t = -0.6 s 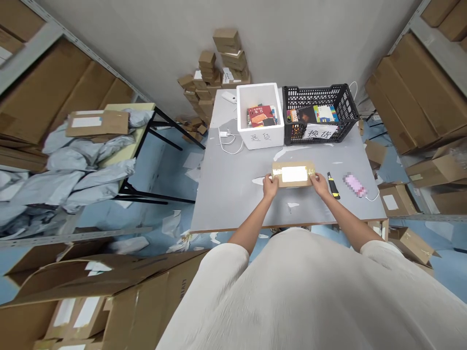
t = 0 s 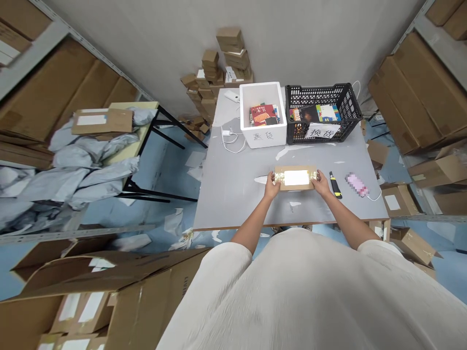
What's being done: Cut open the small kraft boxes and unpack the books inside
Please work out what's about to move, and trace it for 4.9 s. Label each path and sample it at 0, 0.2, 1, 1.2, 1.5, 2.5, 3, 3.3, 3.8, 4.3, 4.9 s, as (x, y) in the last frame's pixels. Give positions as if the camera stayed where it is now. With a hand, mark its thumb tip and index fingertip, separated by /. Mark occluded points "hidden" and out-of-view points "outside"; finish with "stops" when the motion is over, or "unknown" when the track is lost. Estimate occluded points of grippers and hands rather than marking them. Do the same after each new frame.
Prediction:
small kraft box with white labels: (296, 178) (297, 181) (295, 187) (295, 187) (295, 187) (295, 184) (295, 184) (278, 180) (259, 186) (285, 179) (309, 176)
left hand: (282, 180)/(274, 171) (282, 181)/(273, 172) (279, 190)/(275, 186) (280, 189)/(274, 185) (282, 189)/(273, 177) (280, 187)/(275, 184) (303, 193)/(304, 184) (284, 183)/(280, 174) (249, 189)/(244, 180) (275, 183)/(268, 172) (299, 181)/(296, 171)
right hand: (310, 178)/(315, 170) (311, 182)/(316, 170) (312, 187)/(314, 184) (311, 187)/(313, 179) (310, 187)/(312, 175) (312, 184)/(311, 183) (312, 184)/(308, 185) (293, 182)/(290, 179) (267, 191)/(271, 182) (296, 183)/(296, 173) (319, 180)/(319, 175)

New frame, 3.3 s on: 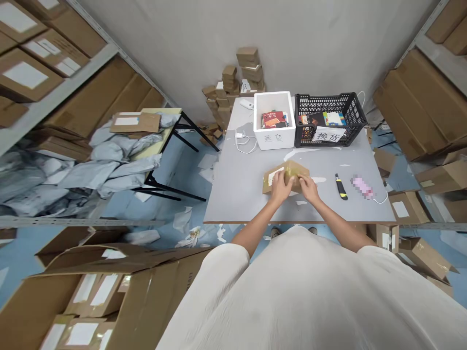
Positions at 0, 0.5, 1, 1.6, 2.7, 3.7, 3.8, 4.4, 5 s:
small kraft box with white labels: (286, 177) (268, 182) (292, 176) (315, 174) (283, 181) (299, 179) stops
black and yellow utility knife: (341, 188) (341, 188) (341, 188) (341, 188) (341, 188) (341, 188) (340, 183) (335, 184) (339, 178)
left hand: (291, 179)/(288, 171) (259, 184)/(254, 175) (282, 179)/(277, 169) (306, 179)/(303, 170) (267, 188)/(264, 178) (295, 188)/(295, 180) (295, 187)/(295, 180) (293, 189)/(292, 181) (289, 193)/(291, 182)
right hand: (300, 179)/(297, 176) (275, 186)/(279, 179) (302, 179)/(303, 171) (325, 178)/(324, 174) (298, 189)/(299, 186) (331, 190)/(329, 186) (337, 191)/(335, 187) (335, 192)/(337, 189) (338, 177)/(338, 178)

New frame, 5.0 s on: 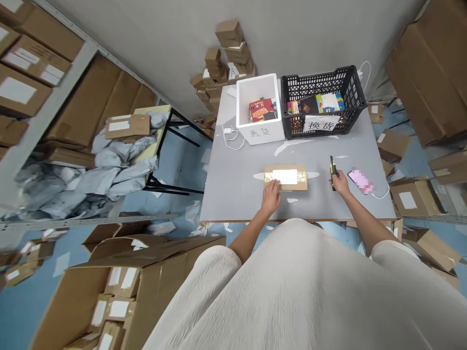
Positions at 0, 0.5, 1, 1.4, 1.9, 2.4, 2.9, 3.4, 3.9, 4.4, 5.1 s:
black and yellow utility knife: (333, 173) (289, 177) (282, 177) (281, 176) (284, 176) (289, 176) (307, 177) (327, 176) (327, 180) (323, 178) (317, 178)
left hand: (277, 193)/(280, 181) (274, 194)/(277, 182) (273, 197)/(278, 183) (273, 197)/(278, 182) (271, 196)/(276, 182) (272, 196)/(277, 182) (274, 194)/(278, 181) (274, 194)/(276, 180) (293, 190)/(295, 177) stops
right hand: (331, 173)/(332, 173) (290, 179)/(289, 176) (282, 179)/(283, 176) (280, 179)/(281, 177) (284, 178)/(285, 177) (291, 177)/(292, 177) (308, 177)/(307, 178) (331, 179)/(330, 179) (329, 182)/(327, 183) (325, 181)/(323, 179) (318, 180)/(321, 182)

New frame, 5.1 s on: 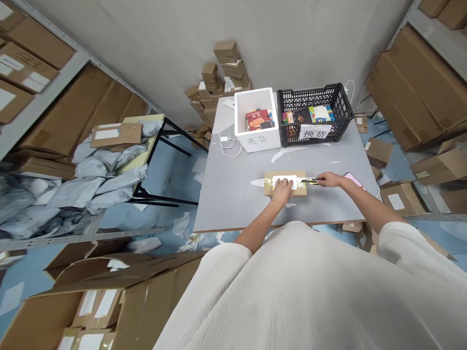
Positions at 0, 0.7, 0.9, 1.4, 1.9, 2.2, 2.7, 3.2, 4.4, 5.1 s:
small kraft box with white labels: (285, 183) (286, 183) (285, 182) (285, 181) (286, 183) (285, 183) (286, 183) (285, 181) (285, 179) (274, 182)
black and yellow utility knife: (314, 182) (326, 188) (320, 184) (317, 187) (316, 186) (326, 180) (307, 175) (292, 172) (306, 173) (301, 186)
left hand: (289, 195)/(293, 183) (293, 189)/(293, 177) (291, 181)/(294, 172) (295, 182)/(297, 171) (296, 181)/(297, 170) (295, 182)/(296, 171) (290, 194)/(288, 181) (282, 191)/(279, 186) (295, 185)/(290, 171) (284, 193)/(290, 179)
right hand: (315, 183)/(317, 186) (322, 185)/(325, 190) (322, 185)/(320, 187) (320, 191)/(316, 185) (316, 190)/(312, 183) (324, 185)/(323, 178) (307, 179)/(306, 174) (294, 176)/(294, 173) (304, 177)/(307, 177) (295, 182)/(300, 184)

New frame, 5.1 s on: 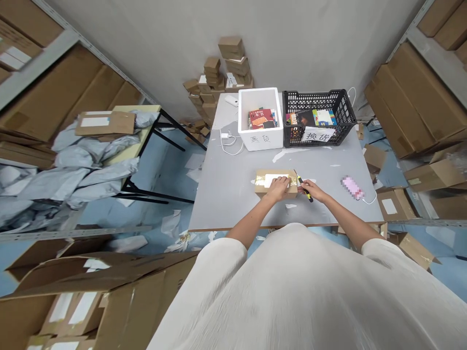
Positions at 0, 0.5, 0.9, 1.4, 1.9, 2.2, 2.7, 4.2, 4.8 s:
black and yellow utility knife: (304, 188) (311, 181) (306, 180) (310, 186) (316, 190) (311, 183) (308, 187) (320, 181) (300, 180)
left hand: (286, 194)/(292, 180) (286, 195)/(293, 183) (286, 197)/(292, 186) (286, 197)/(291, 186) (288, 194)/(292, 180) (286, 182)/(289, 172) (286, 183)/(289, 173) (287, 185)/(287, 173) (267, 196)/(258, 180)
right hand: (299, 183)/(303, 185) (309, 185)/(311, 186) (307, 182)/(306, 182) (307, 190)/(312, 191) (310, 190)/(315, 192) (311, 185)/(312, 189) (308, 190)/(306, 185) (318, 184)/(318, 181) (297, 183)/(298, 182)

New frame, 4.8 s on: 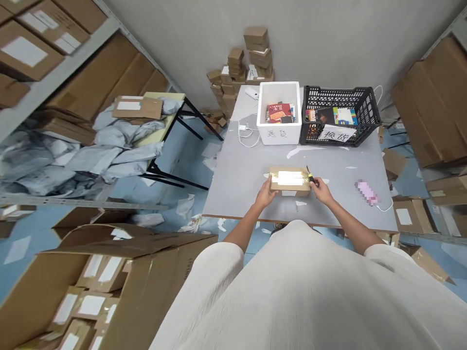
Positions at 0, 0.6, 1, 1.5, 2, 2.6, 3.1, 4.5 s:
small kraft box with white labels: (290, 179) (298, 181) (297, 175) (299, 187) (298, 176) stops
black and yellow utility knife: (313, 179) (320, 183) (319, 185) (327, 177) (320, 173) (296, 173) (295, 172) (312, 172)
left hand: (278, 190)/(271, 174) (283, 184)/(278, 171) (282, 189)/(279, 179) (278, 183)/(278, 179) (285, 190)/(289, 178) stops
right hand: (310, 181)/(311, 180) (318, 181)/(320, 182) (316, 183)/(318, 185) (323, 179)/(325, 179) (318, 174)/(317, 172) (294, 174)/(296, 174) (293, 172)/(294, 173) (311, 174)/(312, 178)

